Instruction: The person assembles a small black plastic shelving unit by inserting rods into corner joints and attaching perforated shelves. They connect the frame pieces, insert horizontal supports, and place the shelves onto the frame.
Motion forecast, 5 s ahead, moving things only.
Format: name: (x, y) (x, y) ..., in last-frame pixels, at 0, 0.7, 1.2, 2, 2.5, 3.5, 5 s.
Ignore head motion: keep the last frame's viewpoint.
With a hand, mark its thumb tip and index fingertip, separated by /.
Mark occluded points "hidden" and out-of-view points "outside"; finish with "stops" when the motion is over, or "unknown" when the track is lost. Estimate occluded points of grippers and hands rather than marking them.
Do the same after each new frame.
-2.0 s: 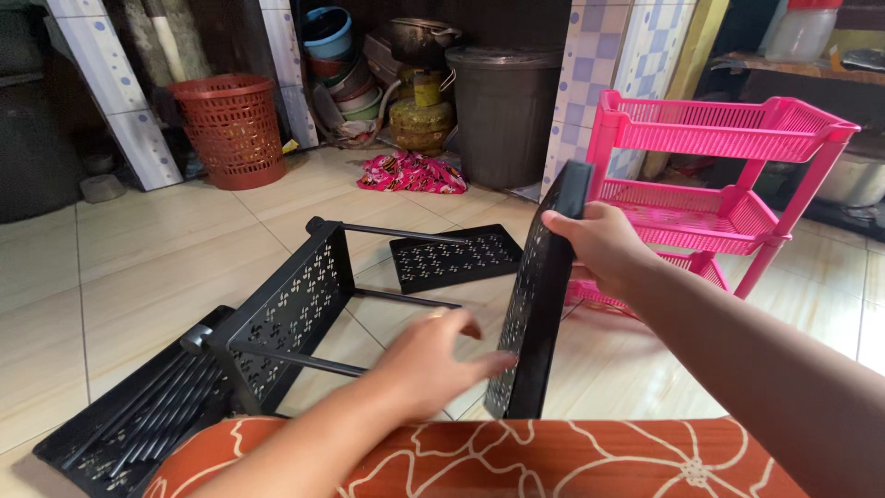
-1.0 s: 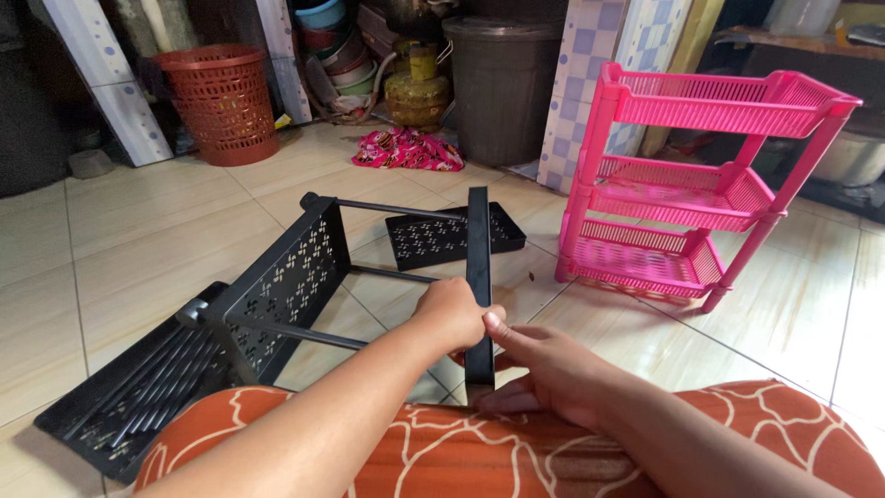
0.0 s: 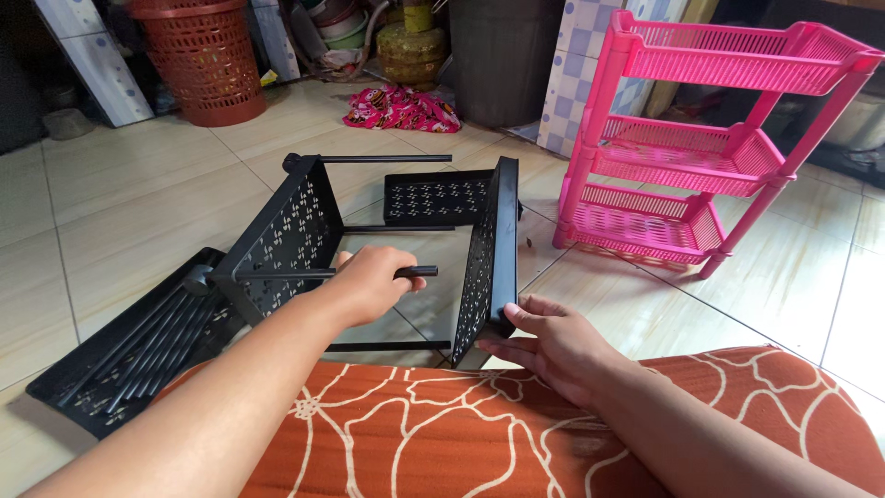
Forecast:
black perforated shelf: (488, 260) (508, 219) (505, 239) (511, 251) (510, 257) (509, 255) (512, 267)
black wheeled shelf base with four rods: (283, 242) (297, 248) (316, 262) (324, 261) (324, 263) (323, 261) (323, 270)
left hand: (409, 286)/(413, 293) (446, 266)/(443, 270) (487, 288)/(480, 294) (496, 294)/(491, 296) (497, 301)/(491, 304) (476, 298)/(467, 317) (482, 316)/(471, 331)
right hand: (513, 306)/(494, 311) (529, 244)/(513, 252) (540, 257)/(528, 260) (532, 269)/(522, 282) (534, 281)/(516, 294) (531, 288)/(515, 296) (539, 277)/(532, 293)

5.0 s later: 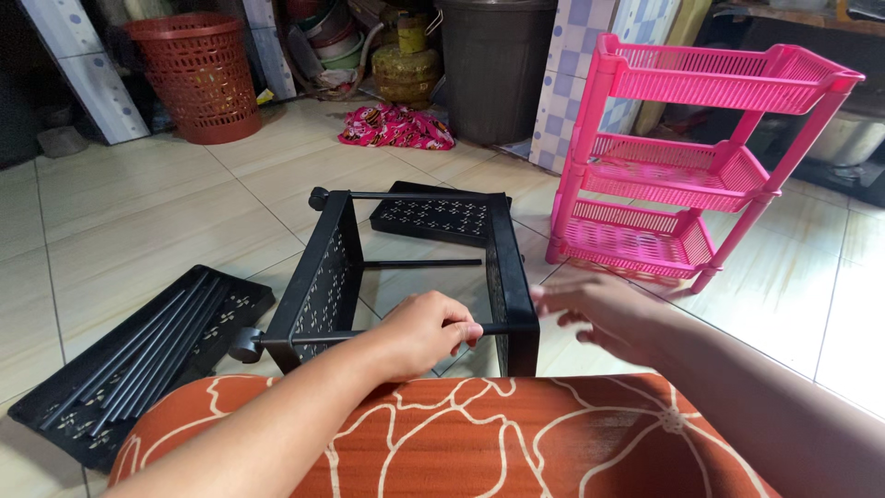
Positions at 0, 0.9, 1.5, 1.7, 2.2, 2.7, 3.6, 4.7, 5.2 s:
black perforated shelf: (510, 281) (504, 226) (506, 230) (514, 234) (507, 252) (505, 264) (506, 247) (518, 253) (514, 254)
black wheeled shelf base with four rods: (322, 284) (318, 280) (318, 272) (325, 294) (315, 304) (317, 307) (293, 224) (284, 249) (278, 250)
left hand: (480, 330)/(469, 346) (464, 340)/(469, 339) (455, 291)/(438, 282) (393, 239)/(387, 221) (458, 184)/(462, 177) (472, 187)/(467, 189) (470, 147)/(473, 136) (501, 227)/(484, 229) (498, 224)/(482, 230)
right hand: (537, 291)/(530, 307) (517, 247)/(512, 233) (516, 254)/(519, 242) (515, 252)/(517, 251) (507, 258)/(509, 258) (506, 261)/(508, 263) (515, 231)/(517, 220) (548, 239)/(533, 256) (545, 235)/(526, 248)

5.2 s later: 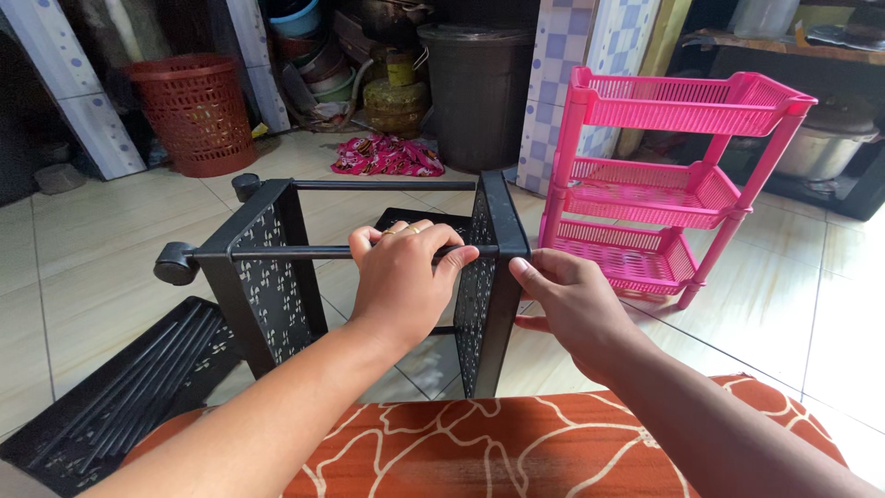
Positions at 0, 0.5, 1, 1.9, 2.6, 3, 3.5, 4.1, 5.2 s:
black perforated shelf: (489, 279) (491, 281) (487, 281) (486, 279) (494, 283) (508, 285) (496, 286) (497, 310) (498, 311)
left hand: (472, 251)/(459, 258) (476, 254)/(467, 259) (478, 258)/(466, 270) (458, 260)/(444, 275) (476, 277)/(464, 284) (483, 325)/(473, 329) (469, 372)/(465, 373) (485, 218)/(482, 209) (484, 230)/(478, 235)
right hand: (517, 260)/(501, 273) (514, 261)/(502, 278) (509, 266)/(500, 279) (523, 261)/(503, 283) (512, 231)/(505, 247) (518, 227)/(506, 231) (513, 266)/(509, 258) (520, 272)/(515, 283) (523, 243)/(522, 262)

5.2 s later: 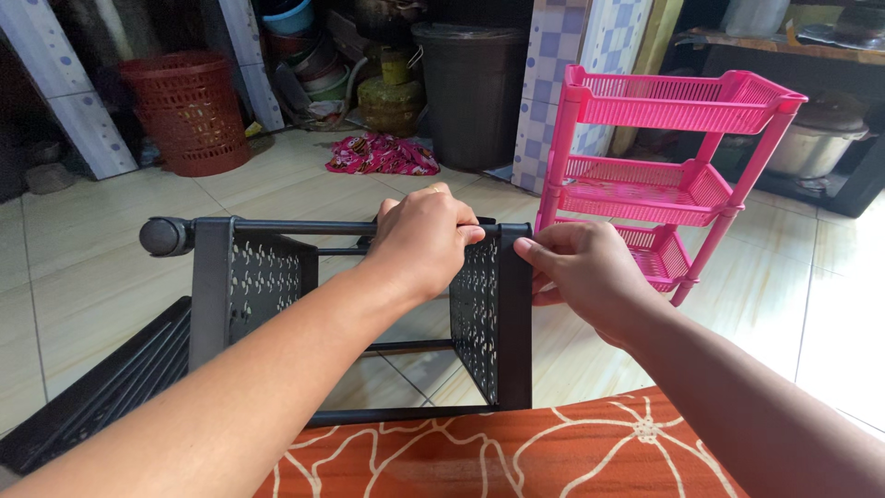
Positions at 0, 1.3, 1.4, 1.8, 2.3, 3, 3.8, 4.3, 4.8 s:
black perforated shelf: (494, 311) (495, 322) (495, 327) (495, 325) (493, 312) (478, 269) (474, 247) (466, 243) (445, 186)
black wheeled shelf base with four rods: (253, 293) (252, 307) (254, 312) (253, 312) (254, 294) (257, 276) (266, 247) (265, 237) (325, 300)
left hand: (479, 231)/(473, 236) (532, 229)/(472, 192) (538, 229)/(475, 190) (540, 230)/(483, 253) (447, 226)/(420, 231) (454, 345)/(453, 336) (450, 284)/(438, 288) (466, 175)/(408, 219) (341, 65)/(341, 118)
right hand: (518, 243)/(517, 262) (507, 284)/(493, 284) (507, 289)/(493, 292) (505, 293)/(495, 310) (511, 266)/(530, 239) (473, 218)/(488, 163) (484, 283)/(490, 287) (467, 235)/(461, 203) (544, 280)/(535, 306)

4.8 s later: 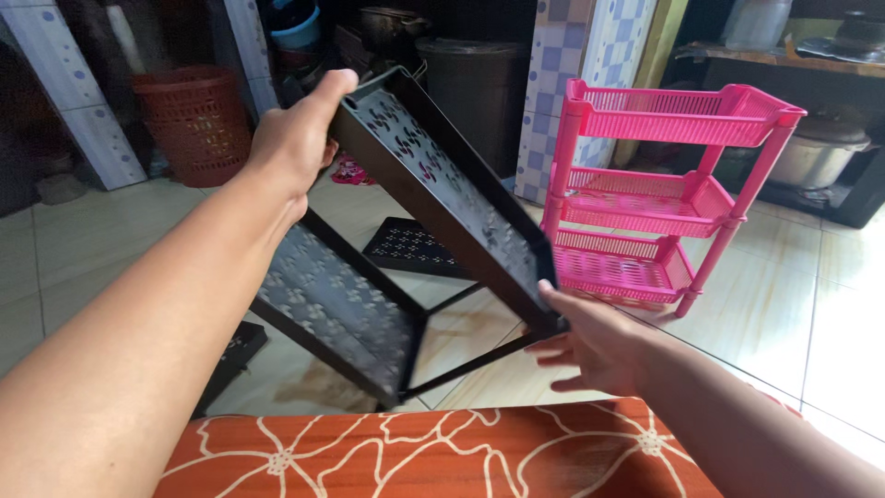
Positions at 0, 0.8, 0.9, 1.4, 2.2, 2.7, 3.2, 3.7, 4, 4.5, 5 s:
black perforated shelf: (449, 194) (435, 217) (438, 219) (439, 223) (439, 217) (438, 219) (438, 218) (441, 213) (448, 212) stops
black wheeled shelf base with four rods: (332, 304) (436, 359) (438, 355) (436, 356) (432, 349) stops
black perforated tray of rods: (232, 356) (232, 356) (232, 356) (232, 356) (137, 390) (199, 369) (203, 379) (200, 390) (209, 383) (237, 376) (237, 376)
left hand: (351, 78)/(350, 128) (282, 222)/(293, 265) (284, 227)/(298, 266) (291, 233)/(302, 273) (159, 450)/(142, 433) (253, 421)/(258, 418) (244, 381)/(238, 366) (190, 428)/(181, 427) (215, 434)/(211, 431) (243, 376)/(222, 409) (274, 391)/(275, 380)
right hand: (546, 286)/(537, 312) (584, 216)/(576, 237) (583, 217)/(573, 238) (583, 220)/(577, 233) (587, 219)/(580, 237) (585, 220)/(577, 236) (587, 219)/(577, 237) (584, 213)/(576, 231) (591, 210)/(580, 226) stops

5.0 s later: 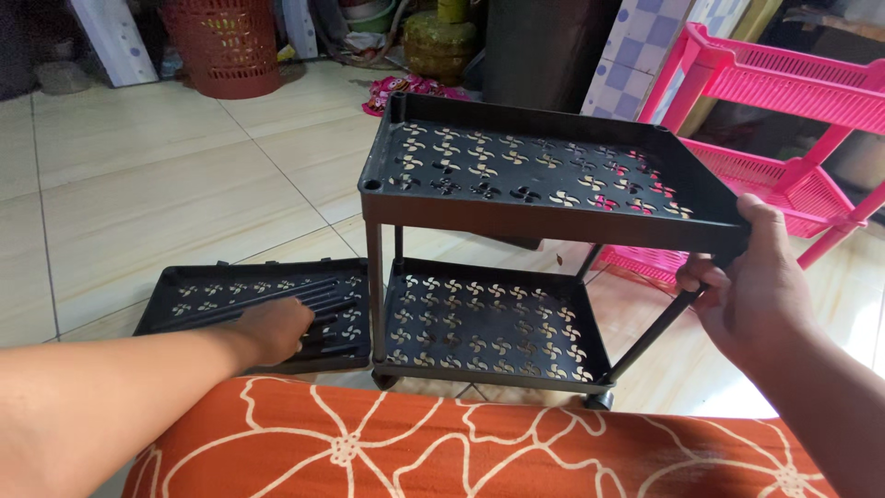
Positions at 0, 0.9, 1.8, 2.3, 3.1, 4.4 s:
black perforated shelf: (542, 172) (548, 184) (578, 187) (636, 119) (648, 238) (581, 274)
black wheeled shelf base with four rods: (489, 326) (510, 349) (538, 358) (481, 286) (407, 257) (371, 197)
black rod: (283, 314) outside (847, 167) outside (842, 227) (767, 329)
left hand: (298, 344)/(301, 331) outside (404, 180)/(426, 223) (555, 108)/(497, 145) (644, 240)/(563, 200) (555, 302)/(516, 265)
right hand: (749, 201)/(718, 218) (758, 215)/(722, 229) outside outside outside (852, 361)/(838, 360)

